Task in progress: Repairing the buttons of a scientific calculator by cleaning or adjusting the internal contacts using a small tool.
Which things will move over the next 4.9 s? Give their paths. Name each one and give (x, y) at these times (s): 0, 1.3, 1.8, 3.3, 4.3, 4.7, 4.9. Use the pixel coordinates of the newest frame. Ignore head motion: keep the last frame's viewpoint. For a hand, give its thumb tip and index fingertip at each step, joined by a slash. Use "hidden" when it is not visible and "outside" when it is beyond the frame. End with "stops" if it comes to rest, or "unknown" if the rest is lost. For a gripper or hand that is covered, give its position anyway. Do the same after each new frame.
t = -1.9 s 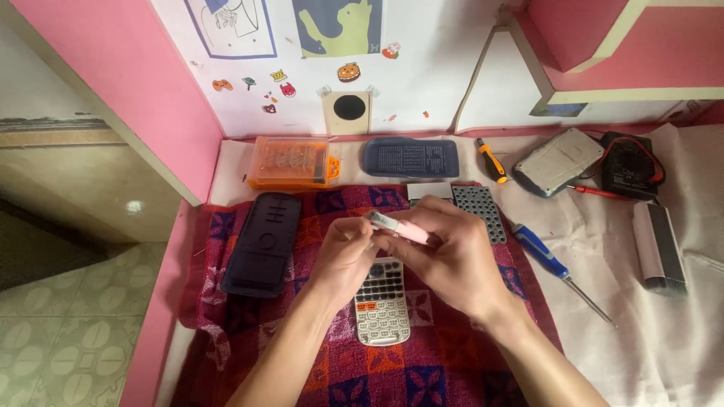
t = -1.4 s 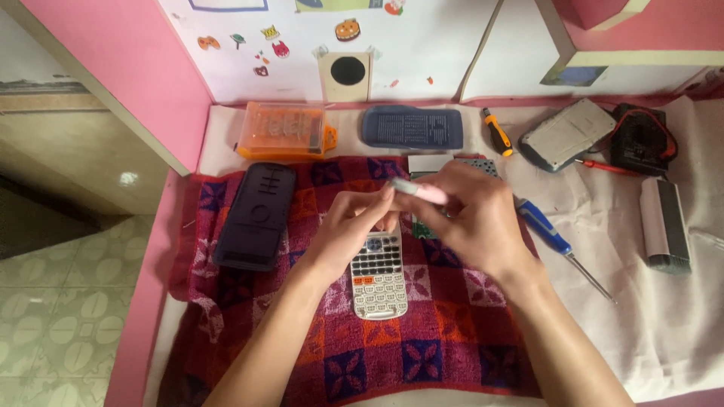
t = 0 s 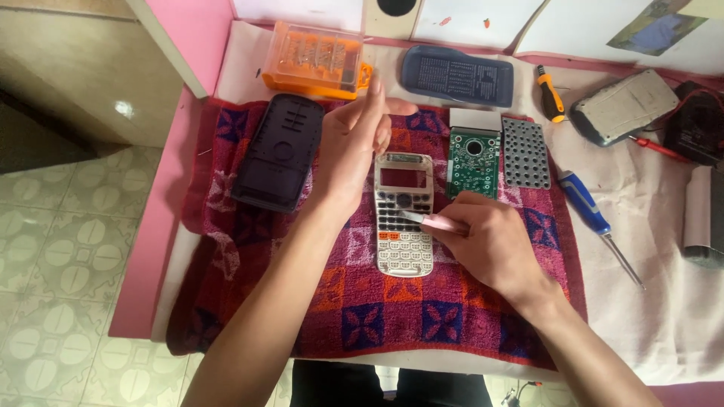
pink-handled small tool: (434, 222) (443, 207) (438, 247) (430, 225) (486, 147) (492, 149) (469, 157)
small white calculator button: hidden hidden hidden hidden (455, 155) (425, 118) (429, 123)
left hand: (379, 88)/(407, 117) (378, 88)/(408, 117) (376, 87)/(408, 116) (379, 87)/(409, 116) (466, 168)/(468, 144) (425, 114)/(435, 119) (426, 115)/(440, 127)
right hand: (426, 229)/(433, 221) (425, 222)/(437, 239) (433, 251)/(426, 236) (423, 240)/(426, 226) (462, 158)/(457, 169) (505, 140)/(446, 149) (486, 149)/(433, 174)

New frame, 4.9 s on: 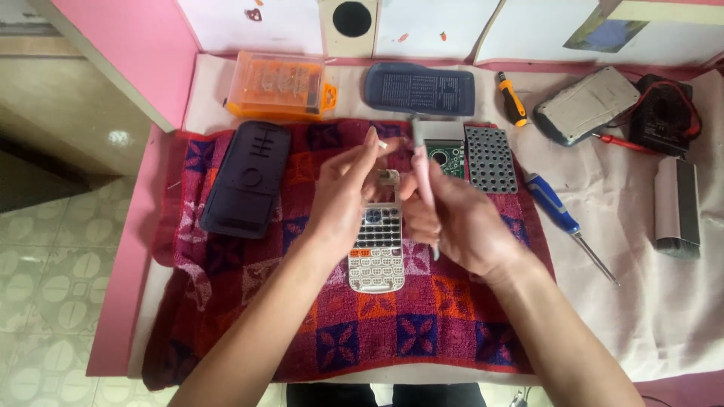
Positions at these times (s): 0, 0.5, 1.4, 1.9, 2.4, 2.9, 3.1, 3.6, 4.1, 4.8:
pink-handled small tool: (422, 175) (399, 158) (469, 166) (460, 190) (422, 203) (406, 162) (395, 162) (387, 168) (390, 174) (386, 170)
small white calculator button: (382, 145) (386, 145) (409, 163) (417, 177) (400, 163) (385, 150) (380, 150) (376, 149) (364, 145) (365, 147)
left hand: (376, 139)/(396, 147) (380, 139)/(411, 142) (401, 165)/(426, 180) (410, 176)/(419, 192) (404, 173)/(407, 189) (379, 153)/(387, 154) (378, 151)/(386, 151) (369, 151)/(379, 155) (360, 141)/(371, 153) (362, 145)/(372, 152)
right hand: (437, 166)/(390, 194) (412, 163)/(392, 205) (422, 190)/(436, 178) (413, 179)/(425, 185) (423, 186)/(424, 177) (420, 192)/(397, 208) (408, 191)/(388, 215) (401, 194)/(390, 224) (408, 206)/(390, 236) (401, 199)/(384, 228)

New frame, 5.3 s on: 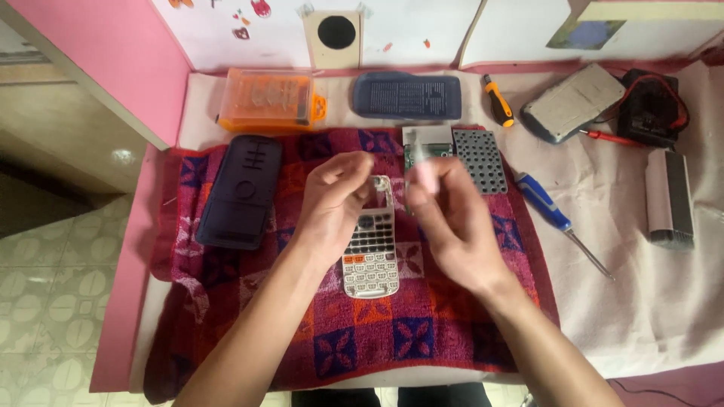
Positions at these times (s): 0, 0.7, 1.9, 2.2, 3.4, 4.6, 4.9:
pink-handled small tool: (423, 170) (456, 219) (411, 257) (409, 270) (411, 293) (432, 277) (447, 255)
small white calculator button: (375, 173) (408, 201) hidden hidden hidden hidden hidden
left hand: (367, 159)/(367, 164) (403, 201)/(396, 208) (345, 139)/(372, 164) (346, 140)/(368, 166) (388, 172)/(381, 183) (365, 257)/(368, 259) (372, 255)/(377, 257)
right hand: (411, 192)/(406, 185) (406, 202)/(412, 197) (396, 259)/(390, 259) (399, 263)/(388, 262) (403, 276)/(397, 265) (428, 269)/(424, 269) (437, 249)/(429, 245)

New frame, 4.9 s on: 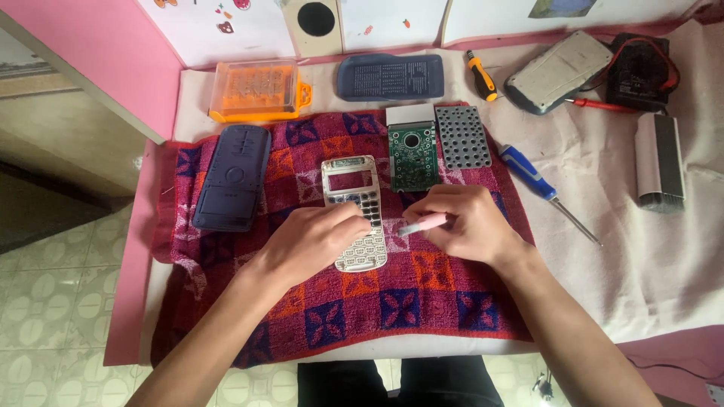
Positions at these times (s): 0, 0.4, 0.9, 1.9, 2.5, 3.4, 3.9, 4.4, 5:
pink-handled small tool: (423, 225) (450, 245) (442, 251) (406, 210) (359, 248) (472, 270) hidden hidden (383, 232)
small white calculator button: hidden (387, 235) (377, 236) (357, 239) (362, 250) (368, 262) hidden hidden hidden
left hand: (355, 231)/(360, 233) (380, 241)/(385, 233) (399, 255)/(403, 279) (351, 245)/(367, 249) (337, 230)/(359, 234) (380, 285)/(384, 291) unknown
right hand: (413, 220)/(406, 217) (389, 253)/(393, 231) (399, 271)/(398, 260) (421, 237)/(411, 232) (368, 279)/(359, 279) (416, 308)/(428, 298) unknown

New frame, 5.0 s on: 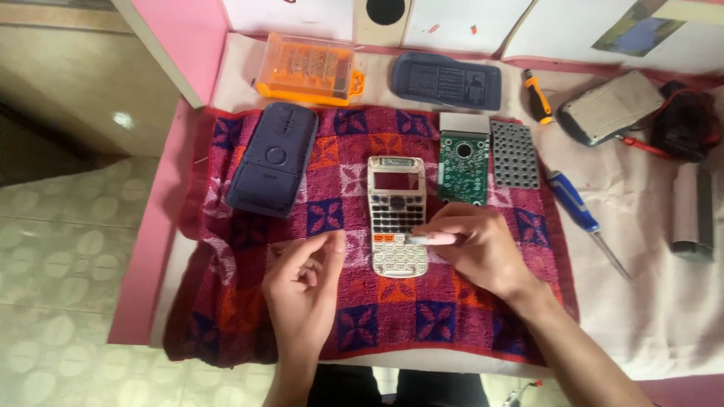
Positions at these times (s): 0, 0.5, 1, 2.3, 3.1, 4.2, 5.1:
pink-handled small tool: (433, 239) (423, 264) (429, 274) (445, 318) (442, 319) (515, 261) (457, 293)
small white calculator button: hidden hidden hidden hidden hidden (453, 322) (439, 273)
left hand: (342, 244)/(339, 234) (348, 246)/(343, 233) (349, 245)/(345, 232) (395, 246)/(399, 237) (403, 238)/(396, 236) (455, 320)/(458, 328) (444, 283)/(460, 298)
right hand: (425, 243)/(414, 234) (422, 253)/(411, 240) (434, 262)/(414, 235) (461, 297)/(430, 276) (467, 303)/(429, 274) (461, 323)/(459, 256) (480, 337)/(455, 340)

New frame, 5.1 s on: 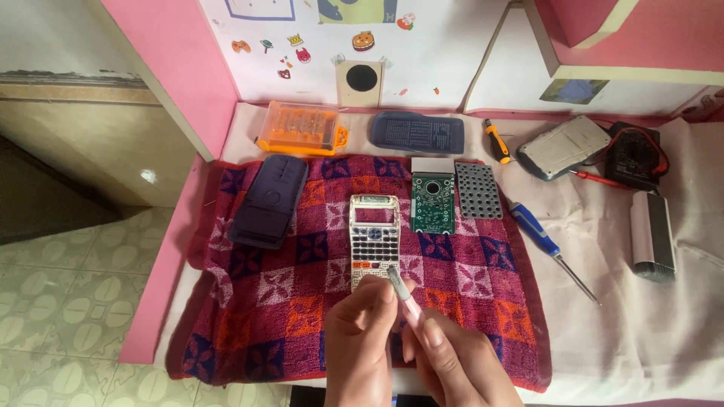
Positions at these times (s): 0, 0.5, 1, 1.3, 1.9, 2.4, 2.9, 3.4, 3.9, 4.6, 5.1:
pink-handled small tool: (407, 301) (458, 318) (505, 311) (489, 325) (439, 343) (431, 344) (420, 301) (390, 303) (386, 305) (391, 307) (403, 356)
small white calculator button: (388, 282) (366, 263) hidden hidden hidden hidden hidden hidden hidden hidden hidden
left hand: (391, 290)/(407, 303) (363, 257)/(378, 263) (376, 269)/(376, 259) (382, 282)/(374, 252) (396, 305)/(376, 254) (394, 302)/(375, 254) (393, 313)/(380, 256) (363, 291)/(374, 260) (358, 279)/(370, 252) (359, 266)/(362, 266) (344, 260)/(363, 261)
right hand: (424, 337)/(408, 343) (447, 363)/(452, 329) (511, 320)/(481, 347) (499, 339)/(468, 360) (455, 351)/(429, 343) (447, 354)/(426, 347) (436, 315)/(418, 289) (382, 339)/(375, 264) (381, 345)/(374, 265) (385, 349)/(372, 269) (400, 396)/(388, 309)

